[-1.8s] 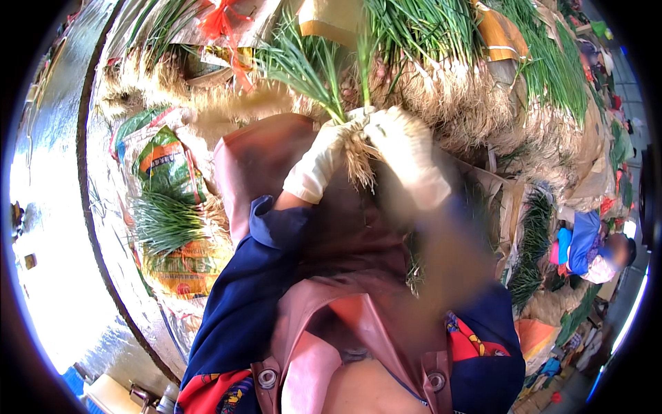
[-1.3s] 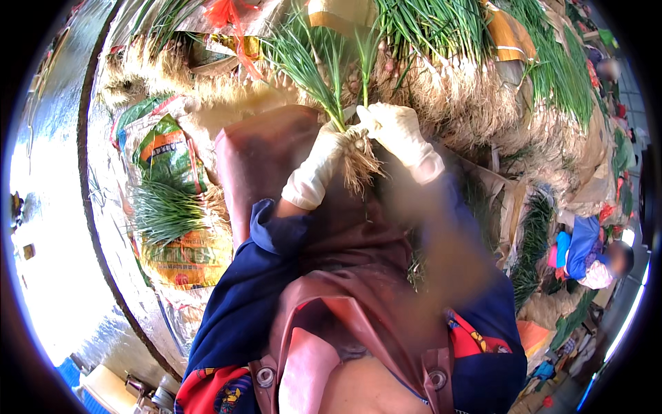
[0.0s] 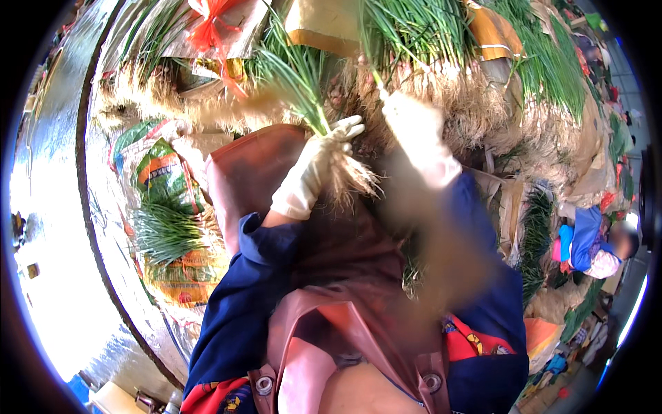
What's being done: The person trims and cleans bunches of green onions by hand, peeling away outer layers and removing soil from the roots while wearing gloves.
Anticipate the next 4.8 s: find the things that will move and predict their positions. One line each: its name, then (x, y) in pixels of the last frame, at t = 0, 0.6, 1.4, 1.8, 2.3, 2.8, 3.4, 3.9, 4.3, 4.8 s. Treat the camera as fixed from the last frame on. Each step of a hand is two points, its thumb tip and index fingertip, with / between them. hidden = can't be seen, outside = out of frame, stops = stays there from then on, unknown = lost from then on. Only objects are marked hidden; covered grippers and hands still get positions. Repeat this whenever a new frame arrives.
bunch of green onions: (316, 116) (328, 132) (307, 123) (317, 117) (299, 112) (310, 110) (325, 120) (326, 127) (301, 135) (89, 60)
single green onion: (374, 70) (350, 115) hidden hidden hidden hidden hidden hidden hidden hidden
single green onion: hidden hidden (406, 43) (323, 83) hidden hidden hidden hidden hidden hidden
single green onion: hidden hidden hidden hidden hidden hidden (367, 97) (361, 102) (338, 116) (123, 24)
left hand: (345, 125)/(355, 119) (357, 158)/(365, 152) (322, 140)/(335, 138) (348, 129)/(354, 128) (320, 121)/(327, 114) (333, 117)/(341, 110) (348, 133)/(358, 132) (353, 145)/(354, 153) (320, 155)/(333, 158) (109, 48)/(129, 36)
right hand: (388, 110)/(396, 111) (378, 114)/(389, 123) (425, 41)/(430, 52) (348, 117)/(347, 117) (375, 61)/(383, 66) (376, 81)/(386, 87) (387, 107)/(373, 119) (355, 127)/(366, 132) (433, 145)/(432, 153) (385, 142)/(399, 143)

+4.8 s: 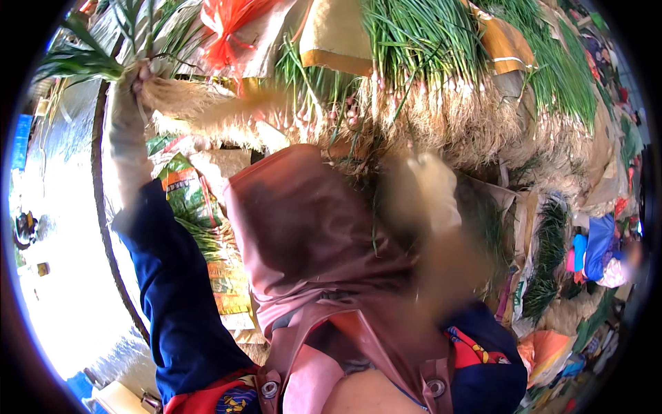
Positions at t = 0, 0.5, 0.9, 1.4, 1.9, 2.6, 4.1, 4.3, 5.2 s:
bunch of green onions: (116, 70) (254, 52) (343, 76) (348, 90) (333, 106) (339, 110) (225, 41) (270, 66) (352, 122)
single green onion: (149, 41) (218, 34) (273, 38) (273, 38) (273, 38) (273, 38) hidden hidden hidden
single green onion: hidden hidden hidden hidden (419, 100) (365, 98) hidden (228, 55) (228, 55)
left hand: (137, 60)/(157, 49) (293, 87)/(301, 69) (371, 85)/(372, 87) (369, 104)/(374, 107) (356, 121)/(361, 124) (363, 122)/(361, 126) (248, 53)/(251, 49) (299, 83)/(303, 71) (374, 138)/(374, 147)
right hand: (409, 162)/(423, 163) (389, 89)/(402, 93) (384, 92)/(396, 95) (408, 89)/(407, 96) (419, 128)/(423, 128) (370, 124)/(368, 124) (411, 85)/(418, 92) (401, 84)/(406, 88) (365, 119)/(356, 119)

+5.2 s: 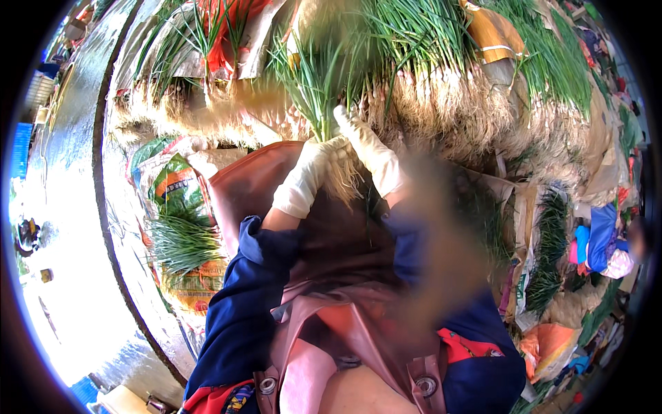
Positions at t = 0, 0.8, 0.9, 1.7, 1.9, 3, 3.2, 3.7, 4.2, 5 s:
bunch of green onions: (323, 119) (326, 128) (327, 127) (329, 140) (320, 141) (303, 126) (306, 126) (312, 129) (310, 130) (304, 127)
single green onion: hidden hidden hidden hidden hidden hidden (363, 58) (339, 106) (334, 101) (340, 97)
left hand: (346, 132)/(347, 141) (352, 138)/(359, 135) (353, 147)/(360, 141) (352, 158)/(356, 152) (335, 158)/(347, 147) (334, 135)/(339, 127) (336, 135)/(341, 127) (340, 134)/(349, 133) (322, 140)/(341, 129) (326, 142)/(339, 139)
right hand: (335, 115)/(329, 115) (455, 202)/(464, 201) (447, 200)/(456, 194) (368, 122)/(354, 118) (361, 118)/(356, 117) (355, 97)/(361, 99) (363, 83)/(371, 86) (333, 101)/(339, 107) (432, 170)/(431, 157) (349, 105)/(350, 109)

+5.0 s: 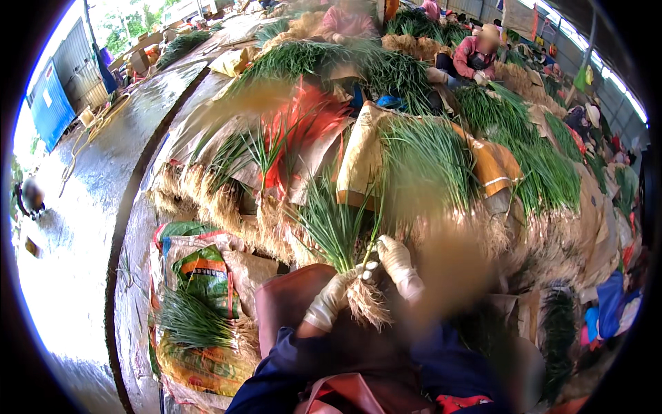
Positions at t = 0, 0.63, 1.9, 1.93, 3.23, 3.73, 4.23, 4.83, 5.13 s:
bunch of green onions: (343, 255) (344, 256) (346, 256) (347, 256) (346, 252) (355, 250) (356, 255) (353, 262) (358, 260)
single green onion: hidden hidden hidden hidden hidden hidden (477, 379) (488, 346) hidden
left hand: (359, 268)/(370, 267) (357, 268)/(365, 273) (349, 271)/(354, 269) (349, 272)/(354, 270) (349, 272)/(353, 270) (356, 267)/(360, 265) (362, 268)/(367, 265) (363, 269)/(371, 263) (368, 273)/(375, 270)
right hand: (380, 240)/(379, 243) (385, 246)/(393, 252) (373, 247)/(367, 248) (374, 248)/(368, 250) (483, 367)/(481, 365) (459, 390)/(459, 392) (476, 379)/(474, 380) (482, 359)/(478, 357) (411, 360)/(419, 349)

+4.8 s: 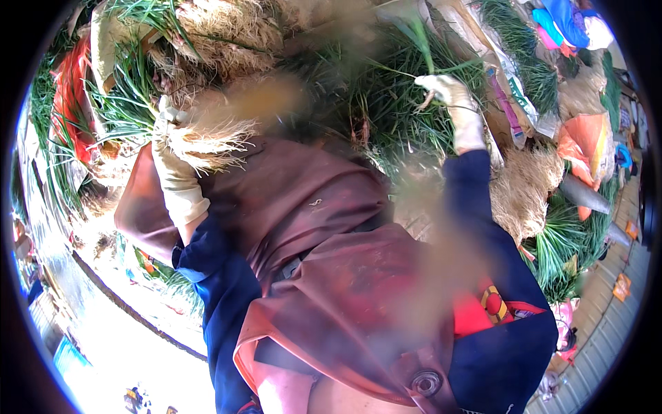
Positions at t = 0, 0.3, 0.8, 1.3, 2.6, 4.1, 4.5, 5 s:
bunch of green onions: (150, 124) (155, 116) (145, 118) (146, 125) (140, 113) (180, 99) (169, 113) (175, 113)
single green onion: hidden hidden hidden hidden hidden (179, 53) (178, 66) (177, 67)
left hand: (164, 116)/(173, 100) (178, 111)/(187, 99) (182, 116)/(189, 105) (180, 119)/(188, 107) (148, 90)/(157, 80) (199, 99)/(210, 84) (189, 104)/(202, 87) (196, 108)/(207, 96)
right hand: (432, 82)/(426, 81) (356, 129)/(354, 112) (413, 131)/(413, 124) (434, 154)/(447, 153) (200, 42)/(211, 16) (190, 60)/(193, 69) (194, 56)/(199, 61) (185, 65)/(193, 69)

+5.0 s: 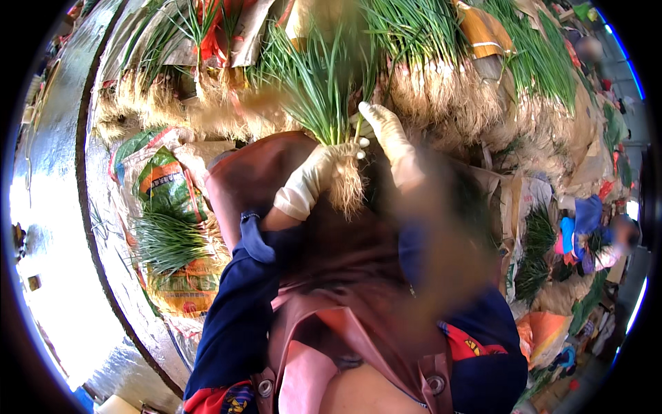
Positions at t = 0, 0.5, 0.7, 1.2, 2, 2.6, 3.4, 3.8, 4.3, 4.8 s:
bunch of green onions: (333, 128) (303, 145) (288, 134) (327, 129) (311, 132) (306, 127) (320, 131) (320, 131) (313, 133) (256, 110)
single green onion: (363, 101) (320, 111) hidden hidden hidden hidden hidden hidden hidden hidden
single green onion: hidden hidden (357, 52) (355, 90) (346, 92) (316, 97) hidden hidden hidden hidden
single green onion: hidden hidden hidden hidden hidden hidden (360, 112) (356, 114) (346, 111) hidden
left hand: (354, 146)/(364, 145) (322, 160)/(334, 150) (308, 133)/(319, 128) (354, 134)/(359, 132) (335, 134)/(341, 129) (323, 133)/(325, 117) (344, 139)/(347, 135) (345, 140)/(352, 138) (329, 146)/(345, 139) (253, 135)/(277, 98)
right hand: (369, 106)/(363, 111) (378, 144)/(393, 138) (357, 85)/(370, 85) (355, 109)/(349, 110) (345, 104)/(336, 114) (369, 86)/(366, 86) (357, 149)/(360, 142) (359, 111)/(340, 112) (363, 109)/(365, 114) (380, 135)/(386, 137)

